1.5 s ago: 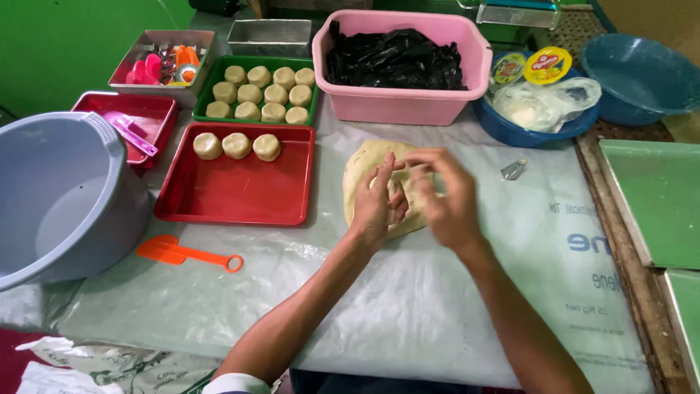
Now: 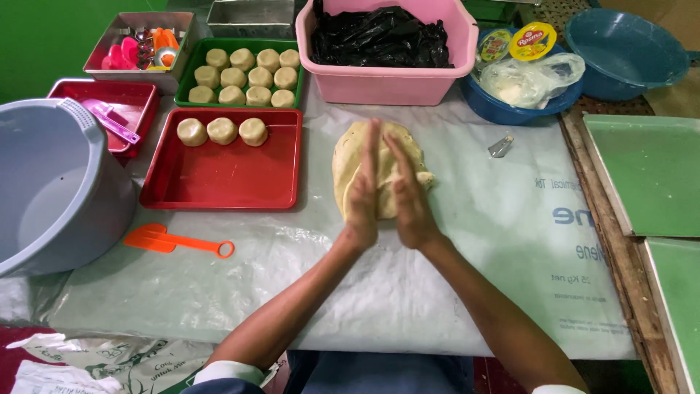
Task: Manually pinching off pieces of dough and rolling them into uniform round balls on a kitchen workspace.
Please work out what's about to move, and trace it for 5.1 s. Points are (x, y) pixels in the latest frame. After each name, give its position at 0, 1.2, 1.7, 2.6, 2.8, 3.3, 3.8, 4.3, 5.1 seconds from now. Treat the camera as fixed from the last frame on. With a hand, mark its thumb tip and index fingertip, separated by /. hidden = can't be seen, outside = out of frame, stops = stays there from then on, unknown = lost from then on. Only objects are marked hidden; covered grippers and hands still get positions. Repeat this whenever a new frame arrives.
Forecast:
small round dough ball: (384, 194) (412, 202) (374, 175) (384, 195) (421, 203) (386, 194) (390, 176) (393, 165) (395, 176)
left hand: (363, 180)/(372, 126) (428, 205)/(401, 146) (362, 165)/(358, 121) (366, 156)/(353, 119) (430, 223)/(410, 145) (378, 159)/(361, 114) (387, 153)/(404, 177) (410, 174)/(390, 145) (407, 174)/(384, 143)
right hand: (398, 180)/(388, 135) (452, 207)/(440, 122) (381, 215)/(382, 151) (406, 205)/(386, 140) (464, 179)/(443, 113) (412, 191)/(387, 146) (406, 185)/(412, 134) (393, 181)/(399, 153) (387, 197)/(387, 153)

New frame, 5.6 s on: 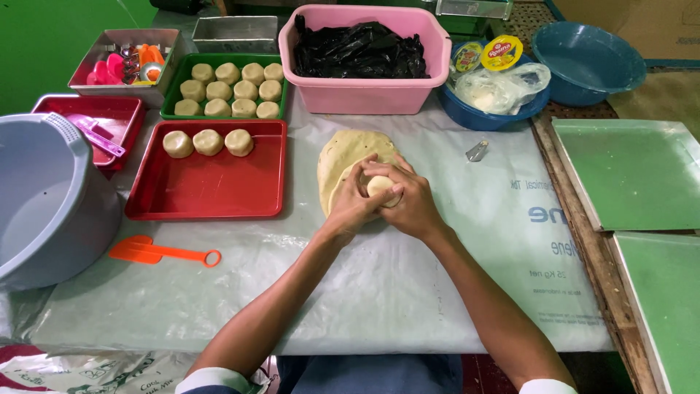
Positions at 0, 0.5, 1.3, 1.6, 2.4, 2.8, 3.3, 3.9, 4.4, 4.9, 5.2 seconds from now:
small round dough ball: (382, 189) (381, 191) (386, 192) (388, 194) (389, 194) (374, 187) (370, 189) (370, 192) (367, 192) (368, 191) (359, 183)
left hand: (393, 189)/(370, 157) (390, 186)/(372, 155) (388, 176)/(369, 152) (394, 185)/(370, 152) (386, 186)/(362, 151) (371, 170)/(357, 150) (395, 197)/(373, 154) (393, 210)/(370, 157) (387, 212)/(366, 161) (389, 207)/(367, 159) (349, 163)/(351, 147)
right hand: (366, 200)/(366, 174) (367, 202)/(363, 170) (367, 204)/(368, 182) (367, 207)/(364, 154) (370, 196)/(367, 189) (370, 207)/(366, 164) (369, 200)/(360, 178) (371, 201)/(356, 178) (363, 203)/(354, 184) (374, 201)/(358, 183) (357, 211)/(365, 160)

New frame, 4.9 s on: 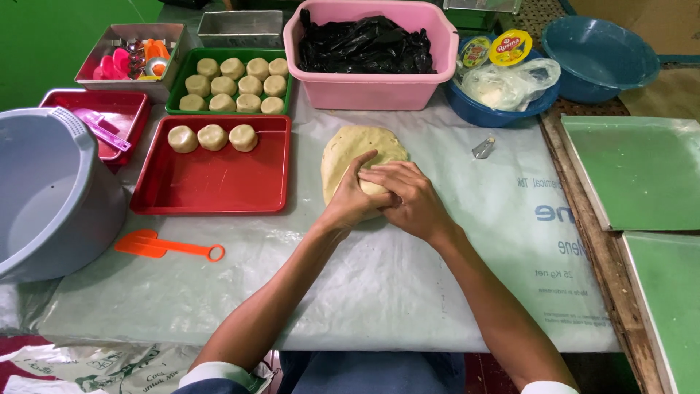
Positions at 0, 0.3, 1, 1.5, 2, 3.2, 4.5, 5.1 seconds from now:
small round dough ball: (373, 185) (364, 176) (388, 191) (389, 187) (391, 189) (394, 192) (375, 185) (385, 158)
left hand: (394, 201)/(372, 152) (355, 156)/(356, 140) (396, 190)/(369, 142) (395, 196)/(370, 147) (393, 179)/(375, 144) (394, 182)/(373, 151) (384, 192)/(355, 144) (384, 180)/(349, 138)
right hand: (379, 194)/(363, 176) (362, 205)/(370, 152) (368, 204)/(367, 163) (370, 199)/(367, 165) (367, 204)/(369, 166) (371, 197)/(374, 182) (386, 200)/(363, 172) (379, 173)/(378, 142)

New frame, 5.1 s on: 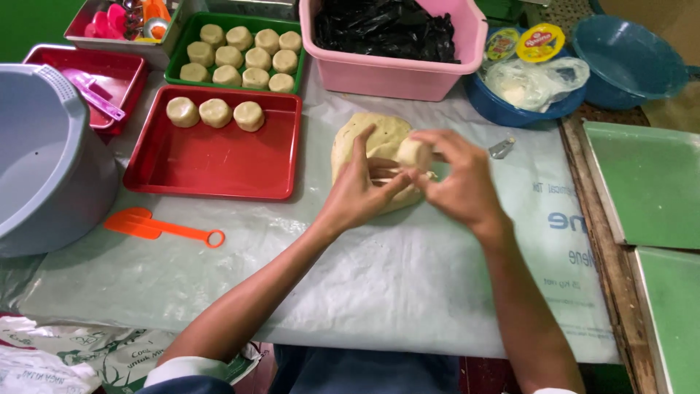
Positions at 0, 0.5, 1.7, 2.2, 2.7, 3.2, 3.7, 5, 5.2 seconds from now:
small round dough ball: (413, 154) (264, 90) (273, 105) (303, 103) stops
small lump of dough: hidden hidden hidden hidden hidden (453, 172) (461, 171) (461, 183) (460, 187)
left hand: (411, 177)/(374, 128) (402, 234)/(401, 177) (401, 231)/(393, 211) (421, 217)/(432, 181) (446, 202)/(454, 126) (444, 194)/(440, 125) (441, 187)/(435, 128) (429, 191)/(432, 127) (428, 191)/(432, 122)
right hand: (407, 170)/(410, 136) (277, 125)/(260, 84) (273, 108)/(271, 93) (450, 156)/(451, 134) (435, 188)/(447, 155) (446, 179)/(444, 159) (457, 178)/(449, 162) (450, 191)/(438, 165) (447, 189)/(438, 170)

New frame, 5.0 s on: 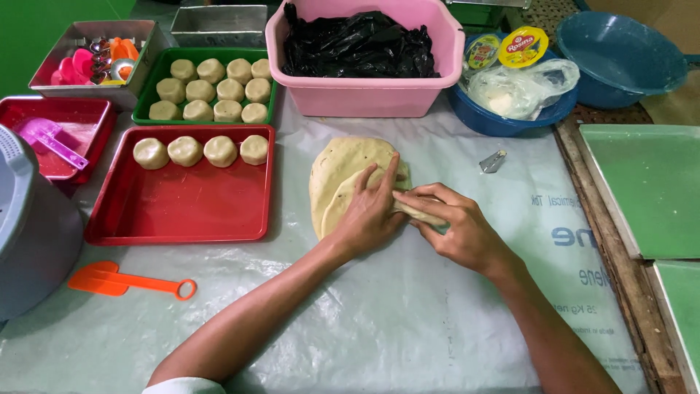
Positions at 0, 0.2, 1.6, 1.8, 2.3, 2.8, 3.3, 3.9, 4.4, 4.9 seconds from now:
small lump of dough: (421, 212) (421, 215) (461, 213) (460, 210) (463, 200) (428, 214) (419, 215) (443, 215) (461, 213) (467, 221)
right hand: (412, 220)/(396, 197) (409, 218)/(397, 201) (461, 171)/(459, 207) (460, 185)/(442, 178) (438, 184)/(428, 184) (399, 212)/(420, 220) (396, 210)/(415, 220) (429, 214)/(435, 234) (463, 198)/(451, 178) (459, 211)/(452, 213)

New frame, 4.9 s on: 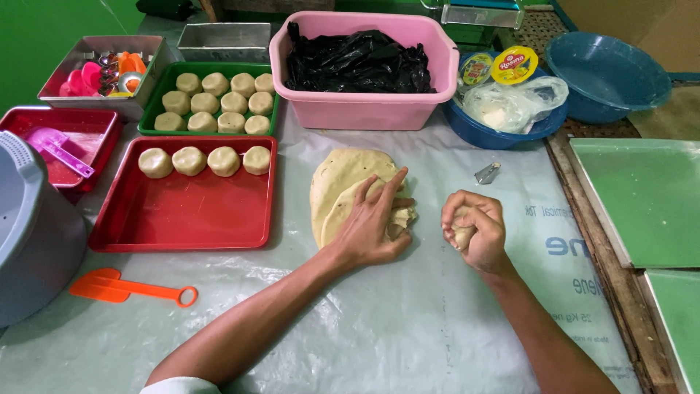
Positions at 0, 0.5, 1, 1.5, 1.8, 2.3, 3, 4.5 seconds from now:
small lump of dough: (464, 229) (466, 228) (406, 218) (377, 199) (379, 205) (381, 207) (454, 212) (359, 171)
left hand: (406, 237)/(404, 167) (405, 226)/(396, 159) (434, 236)/(404, 175) (396, 187)/(391, 159) (402, 192)/(405, 174) (405, 221)/(396, 184) (390, 186)/(398, 161) (362, 140)/(364, 139)
right hand: (456, 219)/(449, 221) (473, 186)/(471, 223) (410, 233)/(415, 196) (403, 224)/(422, 173) (413, 215)/(423, 180) (413, 221)/(421, 186) (439, 200)/(439, 178) (353, 189)/(359, 139)

